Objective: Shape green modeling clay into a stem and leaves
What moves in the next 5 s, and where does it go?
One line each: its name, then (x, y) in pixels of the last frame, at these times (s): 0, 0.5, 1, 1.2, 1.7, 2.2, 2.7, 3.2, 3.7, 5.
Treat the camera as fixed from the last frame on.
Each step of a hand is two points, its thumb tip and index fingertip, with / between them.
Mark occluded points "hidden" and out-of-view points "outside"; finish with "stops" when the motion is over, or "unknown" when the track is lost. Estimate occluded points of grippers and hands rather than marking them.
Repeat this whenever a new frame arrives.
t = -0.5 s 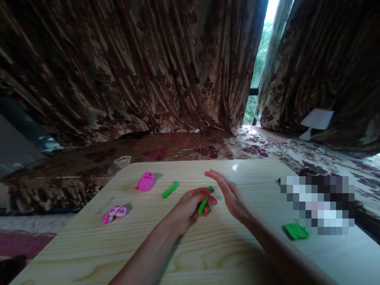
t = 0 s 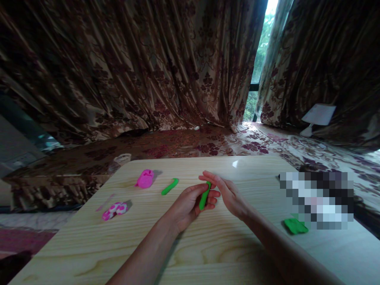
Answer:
green modeling clay strip: (205, 196) (208, 195) (211, 193) (202, 191) (206, 188) (204, 191) (218, 211) (218, 203) (218, 196) hidden
left hand: (209, 186)/(215, 186) (195, 176)/(215, 176) (205, 180)/(214, 179) (204, 185)/(202, 176) (206, 187)/(209, 183) (206, 184)/(210, 185) (210, 181)/(224, 181) unknown
right hand: (218, 175)/(205, 171) (199, 199)/(197, 173) (213, 185)/(208, 165) (214, 180)/(212, 172) (212, 182)/(208, 174) (214, 182)/(206, 172) (209, 184)/(210, 164) (195, 198)/(196, 170) (217, 181)/(214, 162) (199, 202)/(199, 174)

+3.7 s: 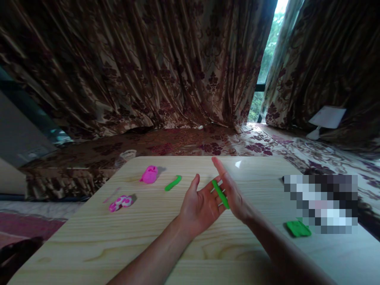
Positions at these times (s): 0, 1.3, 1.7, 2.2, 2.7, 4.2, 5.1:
green modeling clay strip: (220, 194) hidden (211, 191) (211, 189) (211, 187) (216, 185) (216, 188)
left hand: (203, 177)/(219, 178) (194, 172)/(213, 171) (195, 172)/(213, 172) (196, 173)/(217, 172) (203, 178)/(211, 175) (213, 182)/(214, 186) (213, 182)/(211, 181)
right hand: (220, 180)/(217, 160) (201, 200)/(203, 172) (205, 194)/(204, 172) (197, 207)/(199, 175) (224, 173)/(219, 161) (215, 177)/(211, 180) (215, 178)/(212, 183)

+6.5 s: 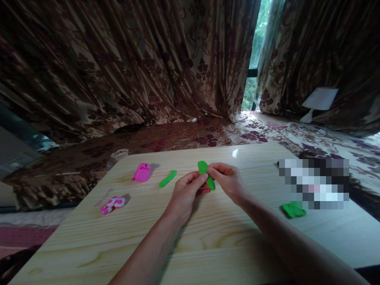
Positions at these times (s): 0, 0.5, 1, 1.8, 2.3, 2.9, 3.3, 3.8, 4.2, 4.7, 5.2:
green modeling clay strip: (207, 175) (204, 171) (204, 167) (201, 166) (202, 165) (201, 169) (201, 169) (201, 169) (202, 172) (204, 177) (205, 177)
left hand: (207, 175)/(208, 174) (203, 173)/(203, 173) (208, 176)/(207, 177) (203, 173)/(202, 174) (206, 174)/(206, 176) (204, 173)/(203, 174) (203, 174)/(202, 173) (201, 172)/(199, 168) (201, 172)/(199, 171) stops
right hand: (208, 169)/(206, 171) (207, 171)/(203, 176) (208, 170)/(205, 174) (209, 168)/(208, 180) (211, 166)/(209, 177) (208, 170)/(207, 178) (209, 168)/(206, 176) (205, 174)/(200, 177) (206, 172)/(204, 178) (206, 173)/(201, 174) (207, 169)/(204, 173)

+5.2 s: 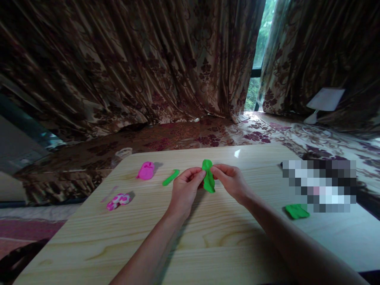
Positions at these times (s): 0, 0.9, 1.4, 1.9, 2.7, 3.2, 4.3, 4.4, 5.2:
green modeling clay strip: (208, 176) (211, 183) (211, 179) (210, 178) (208, 188) (205, 174) (208, 175) (209, 176) (209, 185)
left hand: (206, 172)/(205, 171) (209, 175)/(209, 174) (206, 172)/(208, 171) (205, 171)/(206, 170) (206, 172)/(207, 171) (201, 170)/(201, 171) (210, 178)/(210, 178) (211, 180)/(213, 181) (213, 180)/(217, 181)
right hand: (210, 169)/(207, 172) (212, 168)/(208, 172) (210, 168)/(209, 173) (210, 171)/(208, 175) (206, 177)/(206, 184) (209, 174)/(206, 178) (214, 172)/(211, 169) (214, 171)/(211, 171) (213, 170)/(211, 175)

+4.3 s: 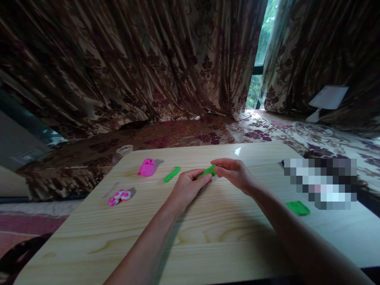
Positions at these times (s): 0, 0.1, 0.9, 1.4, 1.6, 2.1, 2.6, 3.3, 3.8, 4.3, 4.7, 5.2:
green modeling clay strip: (209, 172) (210, 173) (210, 182) (209, 179) (209, 180) (211, 177) (212, 180) (210, 179) (208, 180) (210, 173) (210, 174) (208, 170)
left hand: (211, 175)/(211, 175) (212, 177)/(215, 178) (215, 176)/(218, 178) (211, 173)/(210, 172) (212, 174)/(211, 173) (214, 177)/(215, 176) (215, 179)/(217, 178) (213, 174)/(216, 174) (208, 170)/(209, 169) stops
right hand: (215, 169)/(212, 166) (215, 168)/(212, 168) (214, 167)/(212, 172) stops

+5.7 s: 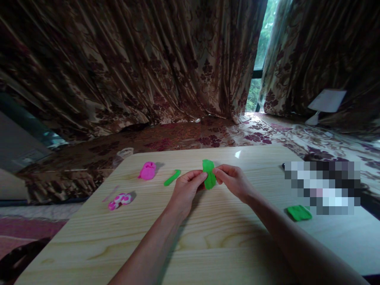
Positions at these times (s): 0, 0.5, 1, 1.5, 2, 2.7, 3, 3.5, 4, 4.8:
green modeling clay strip: (209, 174) (209, 176) (210, 180) (214, 181) (216, 180) (217, 179) (218, 177) (216, 174) (218, 174) (216, 178)
left hand: (209, 174)/(209, 174) (209, 173)/(210, 172) (213, 176)/(214, 174) (217, 182)/(217, 181) (221, 186)/(221, 187) (222, 187)/(223, 187) (221, 187)/(222, 191) (220, 187)/(218, 195) (220, 186)/(219, 193) (219, 183)/(219, 188)
right hand: (213, 171)/(213, 178) (211, 176)/(210, 181) (213, 172)/(210, 178) (213, 173)/(212, 179) (216, 167)/(216, 178) (218, 165)/(217, 175) (218, 166)/(215, 168) (216, 170)/(214, 167) (217, 169)/(215, 164) (218, 166)/(215, 163)

